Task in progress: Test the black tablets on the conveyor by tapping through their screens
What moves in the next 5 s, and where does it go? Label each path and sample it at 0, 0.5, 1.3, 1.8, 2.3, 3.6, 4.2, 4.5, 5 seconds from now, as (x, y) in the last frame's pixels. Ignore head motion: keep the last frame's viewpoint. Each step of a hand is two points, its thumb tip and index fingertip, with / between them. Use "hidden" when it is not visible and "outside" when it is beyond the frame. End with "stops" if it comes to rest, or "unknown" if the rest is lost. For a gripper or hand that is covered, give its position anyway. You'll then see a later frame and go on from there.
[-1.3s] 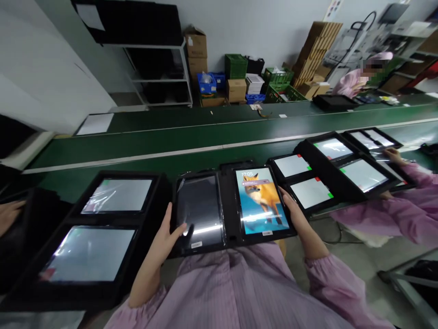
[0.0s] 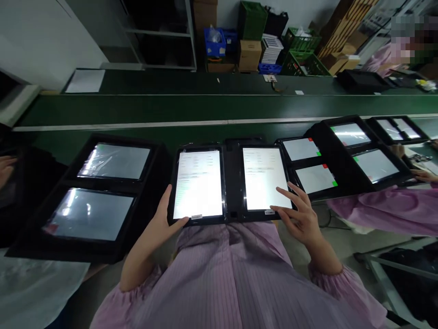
left hand: (186, 212)/(167, 184) (173, 194)/(158, 178) (181, 212)/(166, 187) (175, 207)/(162, 183) (173, 210)/(162, 185) (173, 202)/(161, 182) (169, 202)/(160, 185) (168, 201)/(160, 186) (166, 197)/(165, 189)
right hand: (278, 208)/(266, 208) (276, 197)/(265, 193) (269, 206)/(259, 207) (270, 201)/(258, 200) (263, 204)/(253, 204) (280, 170)/(271, 170) (266, 182)/(255, 183) (260, 182)/(250, 183) (278, 171)/(269, 172)

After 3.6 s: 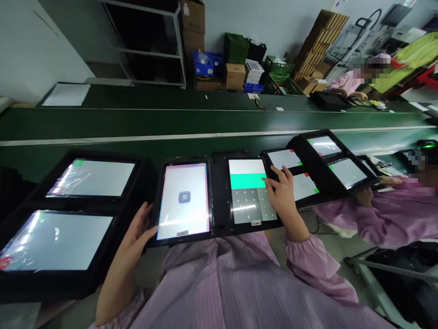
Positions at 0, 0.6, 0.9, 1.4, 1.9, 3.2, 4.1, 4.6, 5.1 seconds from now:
left hand: (156, 219)/(143, 197) (152, 218)/(143, 201) (151, 217)/(142, 202) (148, 213)/(148, 204) unknown
right hand: (264, 180)/(256, 180) (251, 192)/(241, 194) (245, 192)/(237, 194) (262, 181)/(255, 182) (242, 183)/(234, 183) (184, 205)/(178, 204) (209, 192)/(203, 199) (210, 197)/(205, 203) (179, 212)/(175, 207)

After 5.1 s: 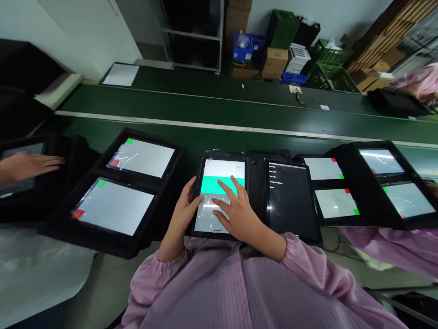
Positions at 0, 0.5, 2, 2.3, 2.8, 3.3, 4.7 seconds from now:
left hand: (202, 193)/(196, 176) (200, 193)/(196, 177) (202, 171)/(198, 161) (194, 181)/(192, 173) (190, 195)/(188, 187) (193, 189)/(186, 181) (198, 178)/(193, 174)
right hand: (214, 209)/(210, 202) (239, 189)/(231, 190) (301, 190)/(290, 184) (292, 204)/(280, 199) (298, 206)/(287, 205) (298, 196)/(286, 194) (295, 194)/(286, 187)

